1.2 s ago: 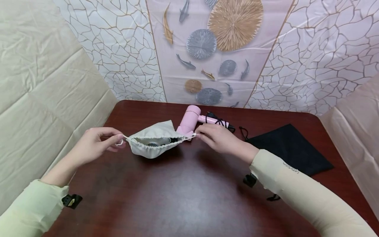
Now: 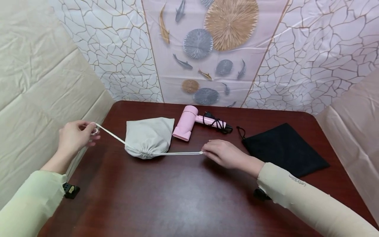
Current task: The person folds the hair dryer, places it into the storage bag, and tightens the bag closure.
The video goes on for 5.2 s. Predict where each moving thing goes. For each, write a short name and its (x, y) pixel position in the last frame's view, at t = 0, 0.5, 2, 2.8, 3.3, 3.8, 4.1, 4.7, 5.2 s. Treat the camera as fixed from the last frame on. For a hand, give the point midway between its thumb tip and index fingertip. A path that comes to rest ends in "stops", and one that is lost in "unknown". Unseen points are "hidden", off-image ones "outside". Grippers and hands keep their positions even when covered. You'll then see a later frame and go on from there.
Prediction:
cream drawstring pouch: (149, 138) (151, 137) (159, 143) stops
pink folding hair dryer: (192, 120) (192, 120) (192, 120) (192, 120) (192, 120) (193, 121) (193, 121) (195, 126) (201, 135)
left hand: (102, 124) (117, 120) (157, 125) (176, 127) (185, 120) (195, 121) (195, 122) (195, 130) (202, 142)
right hand: (207, 153) (196, 156) (209, 157) (243, 156) (250, 160) (249, 164) (248, 163) stops

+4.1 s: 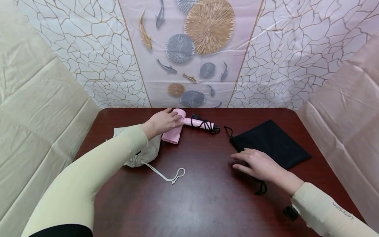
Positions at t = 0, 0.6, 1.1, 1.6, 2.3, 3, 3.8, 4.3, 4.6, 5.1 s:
pink folding hair dryer: (181, 123) (183, 128) (189, 137) (196, 148) (197, 148) (197, 148) (198, 149) (201, 154) (198, 157) (195, 158)
left hand: (182, 124) (183, 132) (190, 144) (201, 153) (203, 158) (205, 157) (206, 160) (206, 164) (205, 164) (201, 168)

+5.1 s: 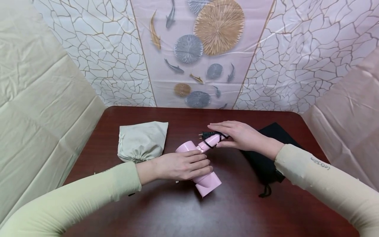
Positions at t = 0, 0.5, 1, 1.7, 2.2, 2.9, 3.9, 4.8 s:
pink folding hair dryer: (201, 158) (202, 153) (204, 148) (204, 145) (202, 144) (198, 141) (196, 142) (197, 144)
left hand: (207, 168) (207, 161) (209, 155) (207, 149) (205, 150) (205, 146) stops
right hand: (217, 136) (217, 131) (221, 128) (221, 128) (218, 130) (213, 128) (245, 142) (249, 157)

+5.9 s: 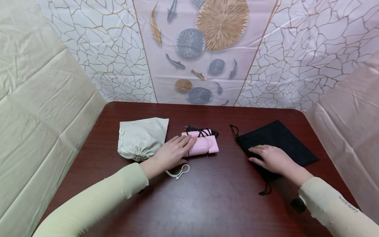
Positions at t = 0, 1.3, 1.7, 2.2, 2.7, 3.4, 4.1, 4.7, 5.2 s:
pink folding hair dryer: (199, 143) (205, 146) (205, 145) (204, 142) (209, 146) (216, 154) (214, 152) (219, 153) (221, 152)
black drawstring pouch: (276, 146) (275, 147) (275, 147) (269, 147) (255, 144) (243, 141) (241, 140) (241, 141) (243, 143)
left hand: (195, 150) (205, 154) (206, 152) (203, 150) (209, 154) (214, 162) (213, 159) (219, 160) (223, 159)
right hand: (252, 154) (252, 154) (252, 153) (252, 142) (244, 132) (234, 132) (237, 141) (238, 138) (235, 137)

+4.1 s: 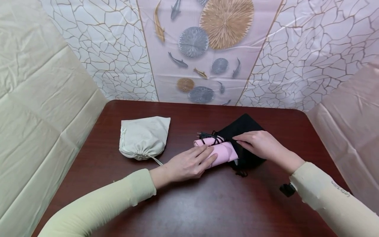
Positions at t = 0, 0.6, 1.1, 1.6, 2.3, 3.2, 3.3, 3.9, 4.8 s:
pink folding hair dryer: (216, 152) (221, 153) (224, 152) (226, 153) (229, 157) (224, 155) (224, 154) (224, 156) (224, 149)
black drawstring pouch: (244, 140) (244, 141) (246, 143) (248, 145) (252, 148) (245, 147) (245, 147) (245, 147) (241, 144)
left hand: (215, 159) (222, 160) (226, 159) (229, 161) (231, 167) (227, 165) (227, 164) (226, 165) (228, 155)
right hand: (240, 141) (240, 138) (238, 137) (235, 138) (232, 134) (229, 138) (229, 137) (230, 138) (231, 132)

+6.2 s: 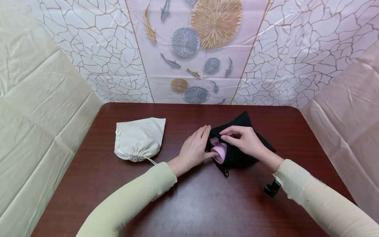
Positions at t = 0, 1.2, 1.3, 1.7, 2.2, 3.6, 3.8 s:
black drawstring pouch: (239, 141) (239, 139) (239, 139) (239, 139) (234, 136) (220, 133) (220, 133)
left hand: (217, 140) (211, 137) (211, 137) (210, 135) (204, 141) (201, 154) (201, 152)
right hand: (225, 135) (229, 146) (229, 148) (229, 153) (230, 150) (247, 156) (246, 156)

